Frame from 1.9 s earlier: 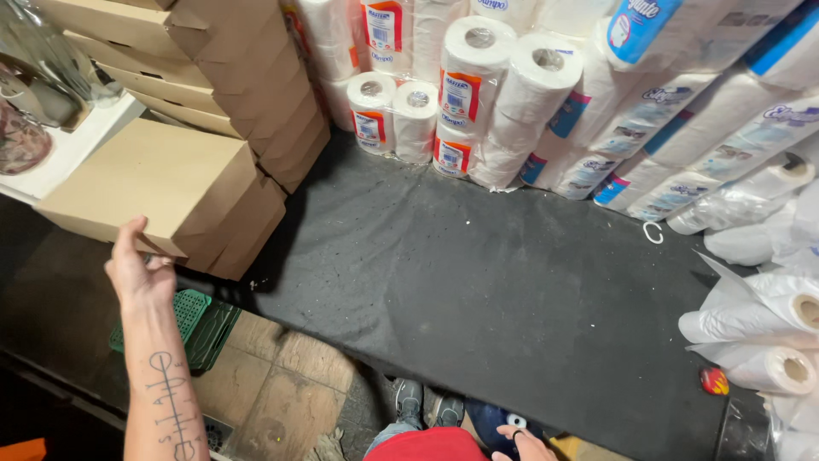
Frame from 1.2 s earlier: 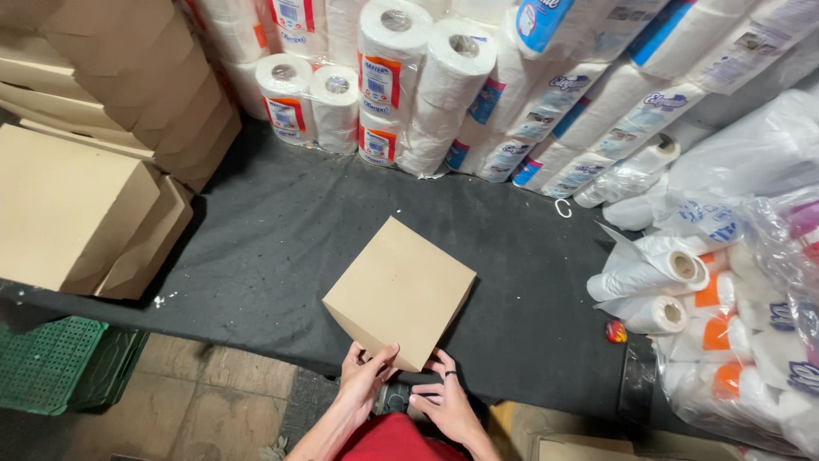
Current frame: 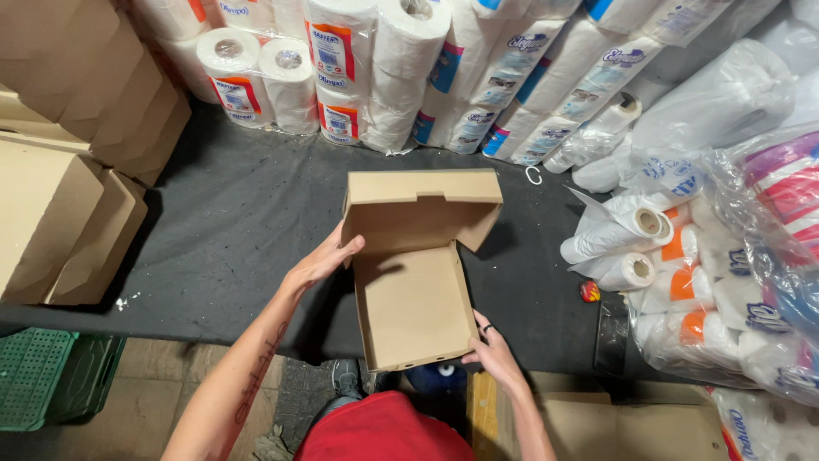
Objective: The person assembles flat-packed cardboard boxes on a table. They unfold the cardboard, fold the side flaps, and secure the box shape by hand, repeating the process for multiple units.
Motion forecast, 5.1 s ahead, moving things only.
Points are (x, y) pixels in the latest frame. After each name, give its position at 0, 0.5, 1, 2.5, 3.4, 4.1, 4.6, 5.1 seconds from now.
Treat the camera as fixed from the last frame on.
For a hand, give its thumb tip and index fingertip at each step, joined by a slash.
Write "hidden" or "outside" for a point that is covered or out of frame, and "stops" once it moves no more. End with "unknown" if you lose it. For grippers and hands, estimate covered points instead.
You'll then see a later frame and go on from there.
brown cardboard box with hinged lid: (416, 262) (416, 256) (462, 267) (444, 267) (446, 267) (440, 262) (431, 254) (424, 254)
left hand: (363, 248)/(364, 227) (407, 331)/(383, 286) (403, 320)/(384, 287) (352, 353)/(353, 318) (343, 326)/(347, 322) (393, 311)/(389, 299) (430, 329)/(422, 323) (380, 293)/(382, 288)
right hand: (471, 341)/(472, 309) (423, 336)/(431, 327) (427, 322)/(433, 331) (373, 315)/(378, 318) (382, 325)/(383, 326) (476, 328)/(469, 323) (452, 354)/(454, 353) (514, 363)/(512, 362)

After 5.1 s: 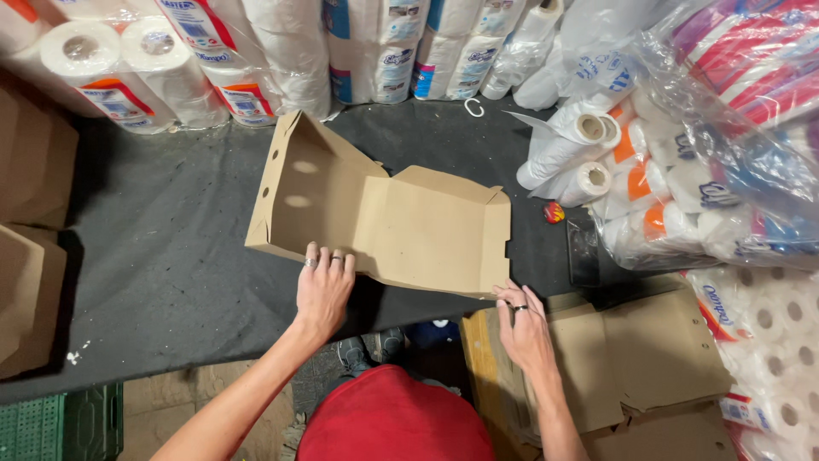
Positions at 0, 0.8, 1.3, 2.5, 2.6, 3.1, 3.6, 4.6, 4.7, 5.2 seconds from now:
brown cardboard box with hinged lid: (377, 220) (371, 222) (367, 227) (358, 171) (358, 172) (359, 172) (358, 179) (504, 329) (531, 345) (600, 372)
left hand: (343, 271)/(344, 266) (328, 281)/(327, 282) (298, 282)/(288, 271) (358, 325)/(349, 294) (338, 322)/(329, 295) (309, 306)/(320, 298) (319, 330)/(345, 309) outside/(588, 443) (560, 458)/(577, 437) (510, 400)/(519, 379)
right hand: (492, 303)/(491, 303) (355, 280)/(360, 277) (372, 328)/(378, 326) (398, 298)/(407, 290) (405, 296)/(408, 294) (405, 294)/(408, 291) (440, 317)/(444, 308) (576, 414)/(566, 411) (614, 429)/(608, 432) (639, 409)/(660, 420)

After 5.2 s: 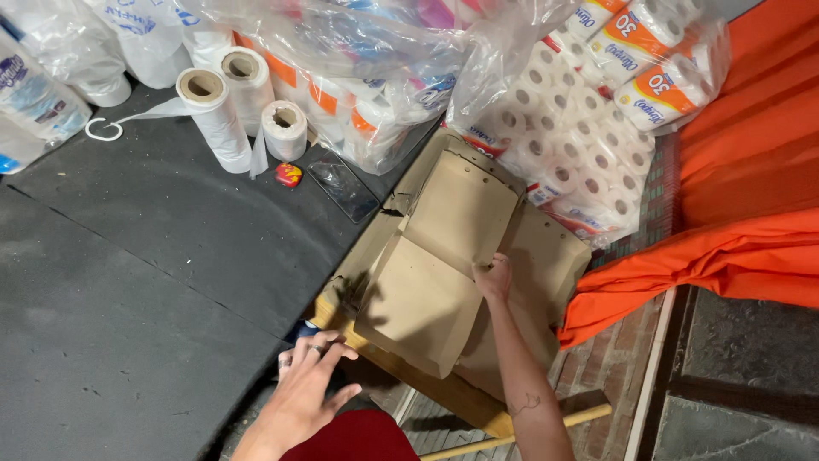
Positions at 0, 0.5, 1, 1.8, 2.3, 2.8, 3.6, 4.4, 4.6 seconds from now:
brown cardboard box with hinged lid: (438, 260) (446, 246) (437, 242) (426, 240) (424, 245) stops
left hand: (357, 390)/(354, 362) (296, 408)/(290, 386) (296, 406)/(291, 385) (283, 419)/(280, 398) (244, 441)/(240, 422) (235, 455)/(231, 433) (231, 452)/(230, 429) (240, 448)/(239, 428) (227, 460)/(226, 440)
right hand: (477, 264)/(495, 257) (486, 290)/(488, 294) (459, 288)/(475, 265) (374, 315)/(388, 270) (354, 298)/(361, 304) (365, 298)/(373, 302) (389, 331)/(389, 309) (382, 280)/(386, 245) (378, 292)/(379, 255)

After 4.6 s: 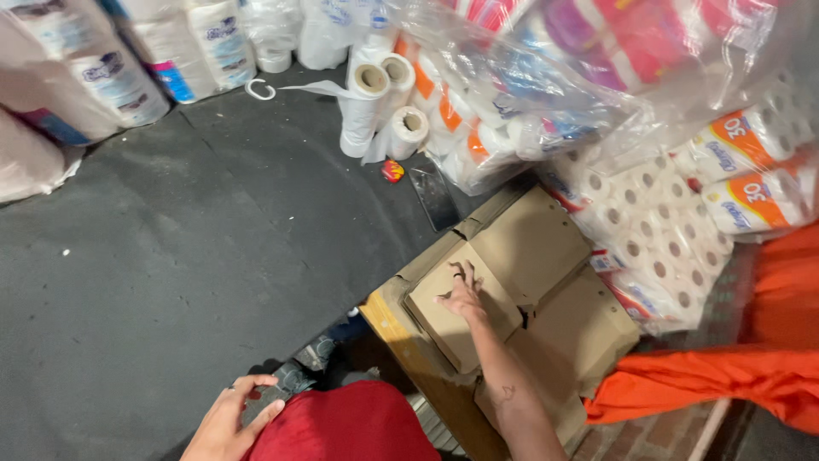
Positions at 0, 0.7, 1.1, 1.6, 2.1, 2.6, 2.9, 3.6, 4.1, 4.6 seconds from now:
brown cardboard box with hinged lid: (496, 275) hidden hidden hidden (415, 356) stops
brown cardboard box with hinged lid: hidden outside outside (39, 425) (185, 344) (211, 337) (221, 326) (191, 285) (187, 295) (203, 284)
left hand: (279, 405)/(278, 387) outside outside outside (214, 401)/(200, 397) (246, 418)/(194, 397) (105, 387)/(78, 368) (183, 351)/(137, 329) (240, 347)/(191, 333) (240, 343)/(208, 325)
right hand: (436, 302)/(445, 268) (347, 346)/(354, 349) unknown

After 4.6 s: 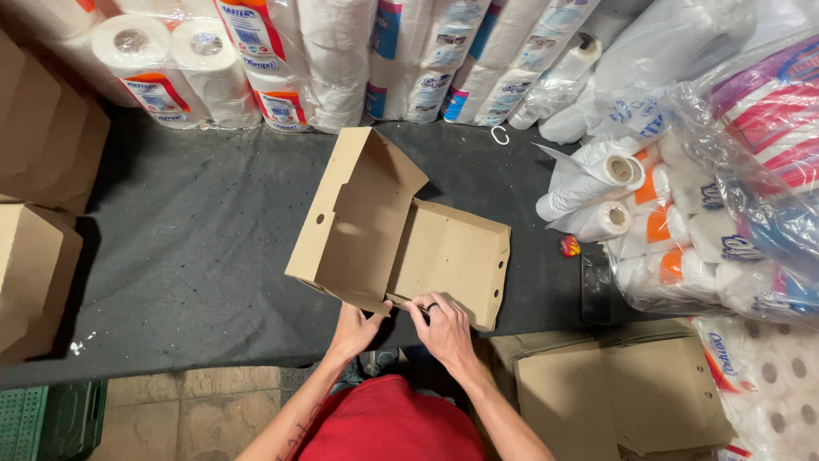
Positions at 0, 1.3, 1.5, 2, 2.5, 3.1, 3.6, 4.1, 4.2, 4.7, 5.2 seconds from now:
brown cardboard box with hinged lid: (399, 246) (435, 245) (434, 246) (435, 245) (434, 245) (435, 246) (441, 245) (367, 219) (363, 218) (401, 234) (375, 247)
left hand: (386, 305)/(370, 278) (347, 348)/(337, 313) (351, 348)/(340, 313) (350, 344)/(352, 313) (343, 324)/(353, 315) (324, 311)/(337, 307) (367, 258)/(373, 256) (404, 303)/(394, 291) (404, 303)/(394, 294) (403, 305)/(393, 301) (339, 284)/(339, 283)
right hand: (406, 304)/(414, 306) (358, 314)/(370, 315) (359, 307)/(367, 312) (361, 310)/(369, 311) (363, 317)/(368, 319) (379, 340)/(367, 326) (467, 323)/(462, 319) (430, 329)/(439, 319) (435, 321)/(441, 318) (440, 324)/(443, 322) (453, 319)/(454, 315)

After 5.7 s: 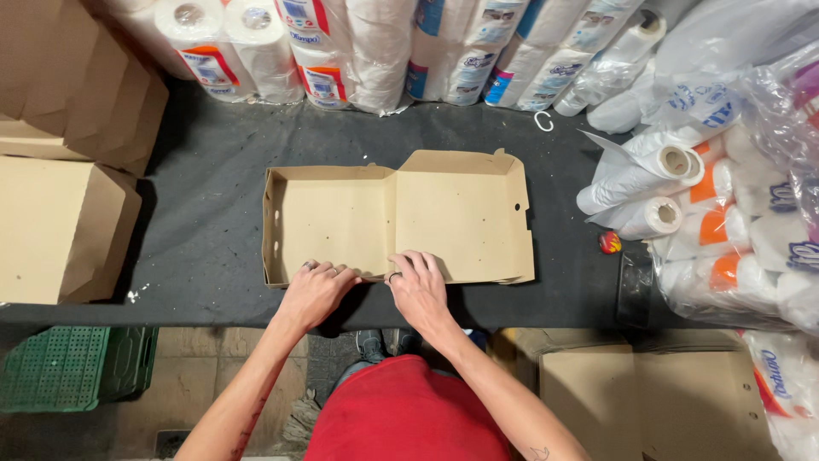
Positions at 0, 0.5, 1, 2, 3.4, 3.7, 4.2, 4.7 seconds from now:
brown cardboard box with hinged lid: (397, 223) (398, 225) (398, 229) (408, 182) (409, 180) (408, 178) (404, 179) (417, 239)
left hand: (355, 281)/(347, 281) (360, 285)/(357, 283) (354, 288)/(346, 285) (412, 327)/(401, 292) (347, 302)/(354, 301) (349, 306)/(356, 306) (342, 313)/(347, 313) (502, 363)/(520, 362)
right hand: (386, 283)/(389, 280) (389, 287)/(393, 284) (402, 309)/(403, 306) (480, 202)/(490, 172) (438, 310)/(438, 308) (439, 312)/(438, 309) (457, 328)/(465, 319) (442, 359)/(426, 341)

